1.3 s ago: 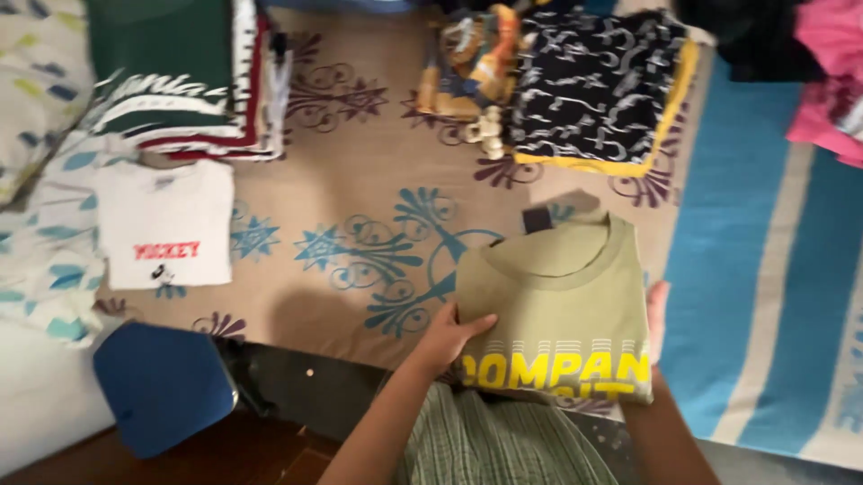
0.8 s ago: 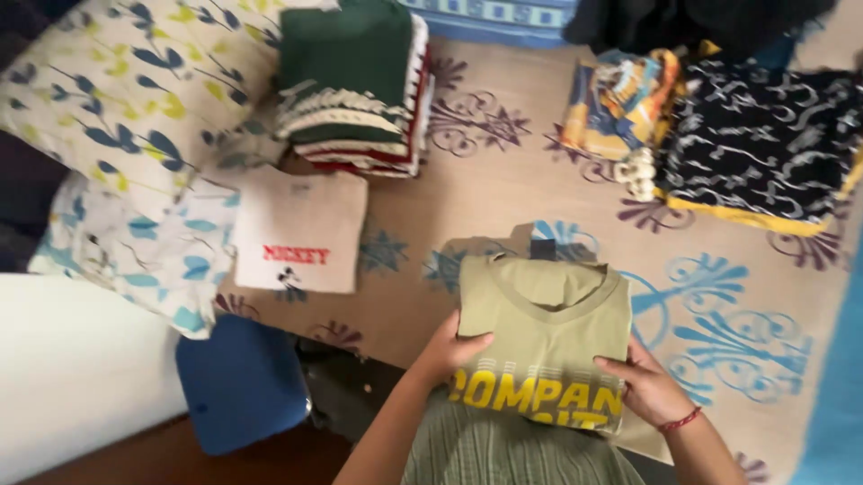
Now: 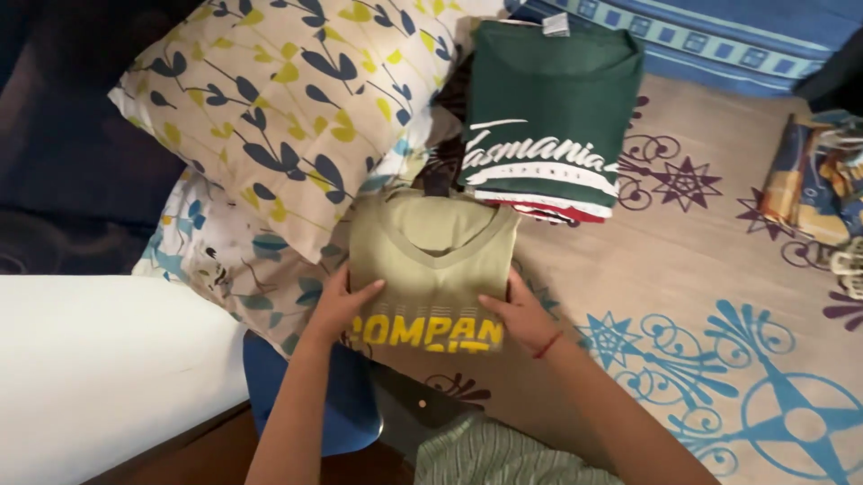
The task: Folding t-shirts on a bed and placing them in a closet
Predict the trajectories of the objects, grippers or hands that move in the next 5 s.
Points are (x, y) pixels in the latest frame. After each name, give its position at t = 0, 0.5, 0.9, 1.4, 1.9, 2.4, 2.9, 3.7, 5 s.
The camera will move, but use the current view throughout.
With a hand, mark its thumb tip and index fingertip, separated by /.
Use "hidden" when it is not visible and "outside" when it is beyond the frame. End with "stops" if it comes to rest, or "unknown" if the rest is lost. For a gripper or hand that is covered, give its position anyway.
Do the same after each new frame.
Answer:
olive green t-shirt with yellow lettering: (431, 275) (430, 269) (532, 311) (585, 339) (585, 339) hidden hidden hidden hidden
white Mickey t-shirt: (428, 265) (428, 265) (428, 265) (428, 265) (434, 270) (576, 337) (587, 352) (590, 354) outside
left hand: (390, 281)/(372, 252) (384, 297)/(371, 294) (482, 339)/(470, 311) (415, 315)/(404, 316) (386, 298)/(374, 283) (492, 359)/(488, 321) (534, 345)/(517, 346) (555, 373)/(533, 366) outside
right hand: (473, 302)/(487, 257) (475, 316)/(495, 284) (594, 363)/(596, 326) (583, 352)/(579, 346) (472, 291)/(483, 278) (643, 381)/(648, 352) (641, 393)/(648, 384) (634, 397)/(637, 374) outside

